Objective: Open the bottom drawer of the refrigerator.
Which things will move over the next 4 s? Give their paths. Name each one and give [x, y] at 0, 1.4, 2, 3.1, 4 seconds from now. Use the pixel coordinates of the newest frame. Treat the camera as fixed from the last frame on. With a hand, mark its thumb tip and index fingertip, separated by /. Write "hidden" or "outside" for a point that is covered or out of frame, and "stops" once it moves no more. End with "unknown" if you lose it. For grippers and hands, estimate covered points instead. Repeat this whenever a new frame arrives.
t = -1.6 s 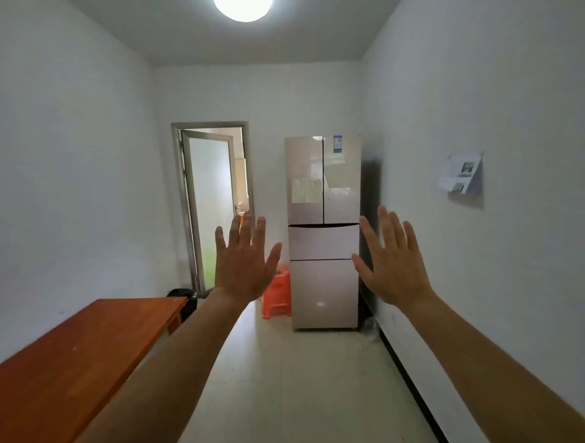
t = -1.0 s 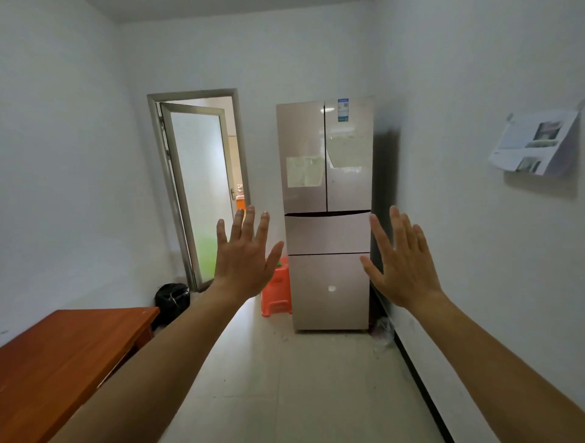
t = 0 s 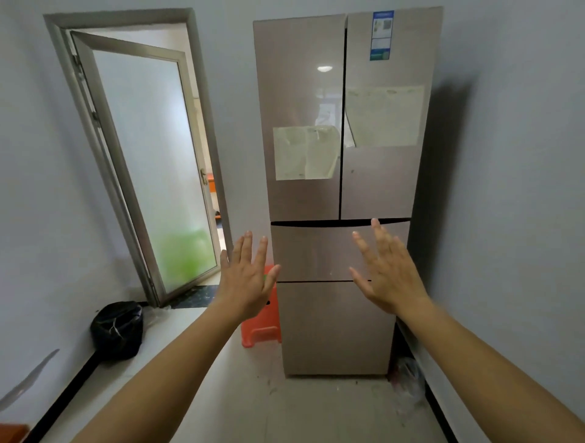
refrigerator compartment door: [336, 253] [346, 255] [348, 252] [440, 302] [450, 287]
left hand: [276, 263]/[262, 233] [277, 224]/[274, 229] [280, 236]/[290, 250] [445, 295]/[471, 274] [323, 259]/[317, 248]
right hand: [352, 268]/[359, 230] [304, 237]/[309, 226] [319, 245]/[324, 248] [518, 310]/[524, 283] [358, 256]/[365, 250]

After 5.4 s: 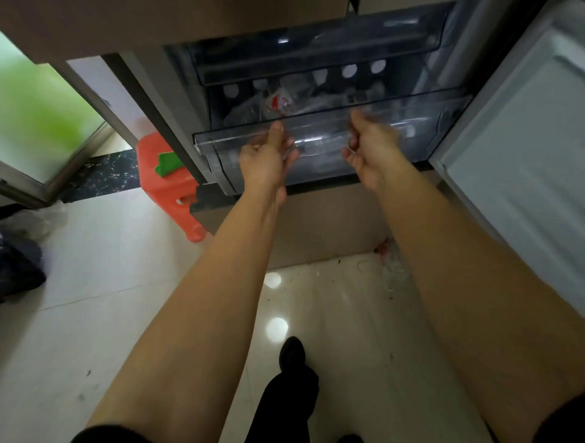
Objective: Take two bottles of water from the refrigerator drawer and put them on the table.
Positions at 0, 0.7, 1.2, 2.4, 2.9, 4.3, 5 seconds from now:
clear plastic drawer: [327, 137] [337, 171] [335, 177] stops
water bottle with red label: [270, 104] [270, 104] [282, 139] [280, 106] [279, 163] hidden hidden
water bottle with red label: hidden [313, 168] [313, 168] [333, 151] [391, 122] hidden hidden
left hand: [279, 129]/[278, 135] [289, 188]/[288, 208] [273, 149]/[260, 136] [285, 125]/[259, 102] [281, 200]/[236, 140] unknown
right hand: [350, 114]/[346, 120] [373, 180]/[365, 186] [352, 143]/[358, 150] [361, 165]/[365, 133] [402, 164]/[415, 141] unknown

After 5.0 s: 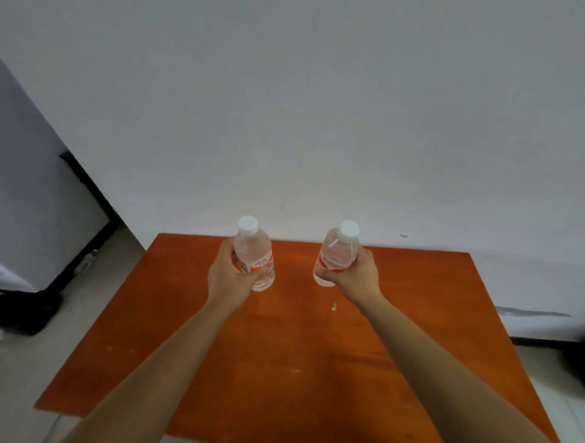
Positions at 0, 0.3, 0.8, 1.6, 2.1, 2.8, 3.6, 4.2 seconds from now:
water bottle with red label: [254, 255] [253, 232] [264, 227] [269, 235] [269, 235] hidden hidden hidden
water bottle with red label: [336, 254] [311, 236] [297, 235] [293, 235] [293, 235] hidden hidden hidden
left hand: [272, 268]/[245, 239] [260, 246]/[249, 221] [268, 239]/[262, 220] [264, 187]/[266, 172] outside unknown
right hand: [312, 271]/[334, 249] [292, 244]/[313, 233] [287, 244]/[304, 230] [312, 210]/[328, 189] outside unknown

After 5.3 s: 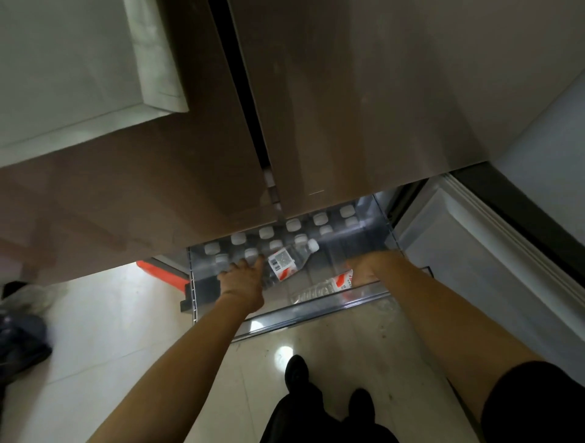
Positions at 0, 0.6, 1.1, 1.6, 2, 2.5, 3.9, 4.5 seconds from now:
water bottle with red label: [279, 266] [273, 269] [270, 262] [253, 284] [119, 426] hidden hidden hidden
water bottle with red label: [329, 288] [332, 274] [327, 273] [333, 259] [244, 338] outside hidden hidden
left hand: [255, 295]/[260, 252] [288, 275]/[274, 249] [280, 275]/[265, 252] [270, 300]/[250, 270] outside/[63, 442] unknown
right hand: [348, 296]/[348, 270] [341, 271]/[351, 249] [321, 250]/[367, 216] [320, 268]/[330, 240] [237, 379]/[219, 347] unknown

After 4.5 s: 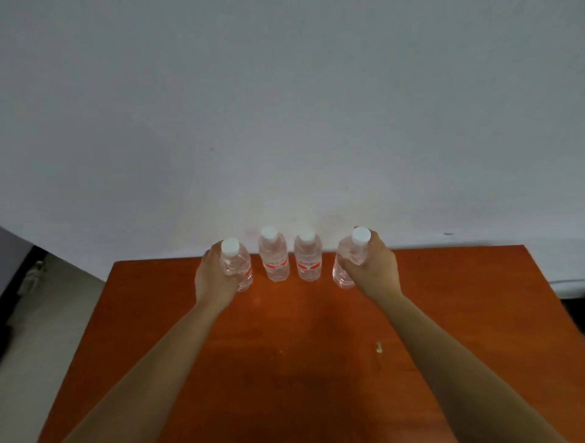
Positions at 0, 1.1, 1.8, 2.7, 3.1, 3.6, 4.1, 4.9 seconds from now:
water bottle with red label: [236, 265] [259, 268] stops
water bottle with red label: [351, 258] [337, 260] stops
left hand: [247, 267]/[232, 246] [254, 231]/[219, 198] unknown
right hand: [341, 256]/[357, 235] [346, 242]/[377, 206] unknown

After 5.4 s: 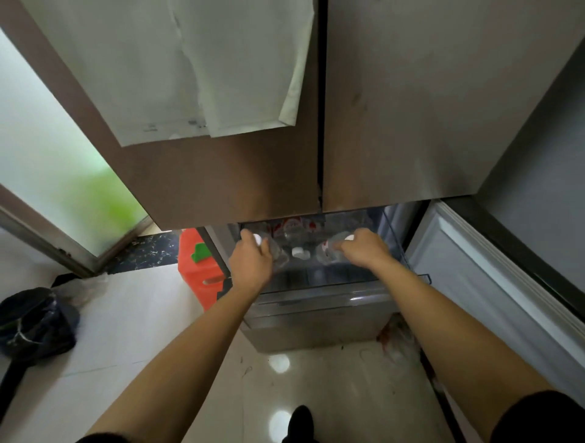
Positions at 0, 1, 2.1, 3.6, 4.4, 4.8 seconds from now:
water bottle with red label: [271, 252] [265, 262] hidden hidden hidden hidden
left hand: [263, 239]/[253, 243] [280, 272]/[261, 251] unknown
right hand: [335, 242]/[349, 242] [333, 271]/[343, 237] unknown

